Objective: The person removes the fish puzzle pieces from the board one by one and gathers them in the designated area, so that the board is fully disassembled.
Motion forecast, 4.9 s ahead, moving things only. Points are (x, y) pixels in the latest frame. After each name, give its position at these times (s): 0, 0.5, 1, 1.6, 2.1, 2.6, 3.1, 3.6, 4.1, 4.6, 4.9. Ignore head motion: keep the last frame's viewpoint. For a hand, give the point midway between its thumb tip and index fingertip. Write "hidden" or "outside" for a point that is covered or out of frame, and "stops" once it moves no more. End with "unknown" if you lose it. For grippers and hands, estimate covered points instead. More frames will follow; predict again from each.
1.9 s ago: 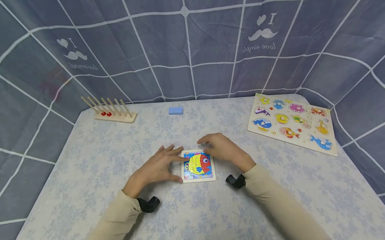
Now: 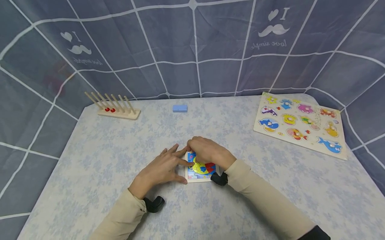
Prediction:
blue corner puzzle piece with tail tip: (192, 157) (192, 156) (195, 151) (225, 152) (226, 152) (226, 153) hidden hidden hidden hidden hidden
right hand: (189, 156) (189, 156) (192, 149) (222, 149) (224, 150) (223, 148) (197, 154) (195, 158) (196, 159) (197, 158) (198, 151)

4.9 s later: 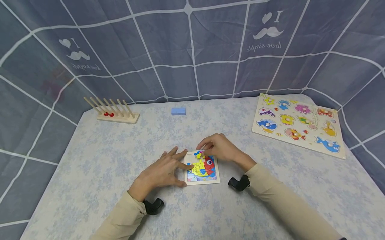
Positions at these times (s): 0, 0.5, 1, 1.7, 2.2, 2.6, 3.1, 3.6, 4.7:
yellow and blue puzzle piece with dorsal fin: (199, 155) (215, 155) (234, 153) (235, 153) (235, 153) hidden hidden hidden hidden
corner puzzle piece with fish eye: (209, 160) (209, 160) (209, 160) (209, 160) (209, 160) (209, 160) (209, 160) (209, 158) (211, 151)
right hand: (197, 153) (213, 151) (233, 149) (234, 150) (234, 149) (220, 150) (207, 158) (207, 159) (210, 149)

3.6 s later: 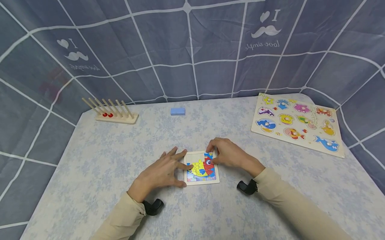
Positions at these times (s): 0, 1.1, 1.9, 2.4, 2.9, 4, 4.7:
corner puzzle piece with fish eye: (209, 158) (210, 151) (244, 151) (247, 152) stops
right hand: (207, 159) (209, 149) (243, 147) (246, 148) (247, 149) (207, 157) (192, 168)

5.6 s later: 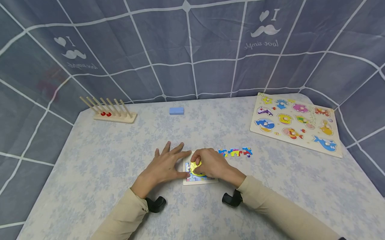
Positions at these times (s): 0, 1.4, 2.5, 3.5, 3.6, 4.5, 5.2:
blue and yellow puzzle piece with fish tail: (193, 167) (202, 165) (225, 164) hidden hidden hidden hidden
right hand: (191, 168) (199, 162) (224, 162) (209, 164) (205, 165) (202, 168) (198, 174)

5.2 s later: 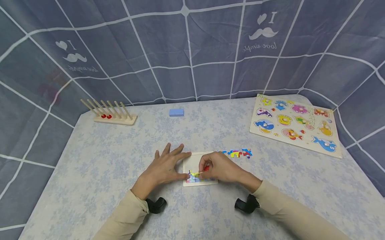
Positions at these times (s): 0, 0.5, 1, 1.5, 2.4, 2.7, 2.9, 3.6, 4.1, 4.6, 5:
yellow puzzle piece with fish scales: (202, 171) (203, 164) (225, 162) (237, 163) (236, 164) (236, 164) (236, 164) hidden hidden hidden hidden
right hand: (198, 175) (202, 164) (224, 160) (236, 161) (236, 163) (235, 163) (236, 162) (211, 165) (209, 168) (208, 172) (205, 173)

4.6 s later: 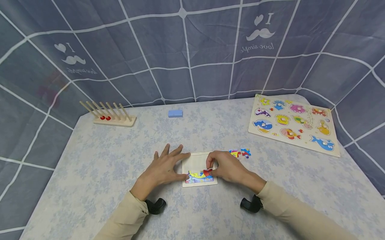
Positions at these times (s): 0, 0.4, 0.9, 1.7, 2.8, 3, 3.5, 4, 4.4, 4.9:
red puzzle piece with fish mouth: (208, 170) (207, 171) (212, 162) (248, 162) stops
right hand: (207, 173) (204, 173) (211, 160) (244, 161) (242, 160) (231, 164) (195, 172) (190, 178) (191, 178) (189, 185)

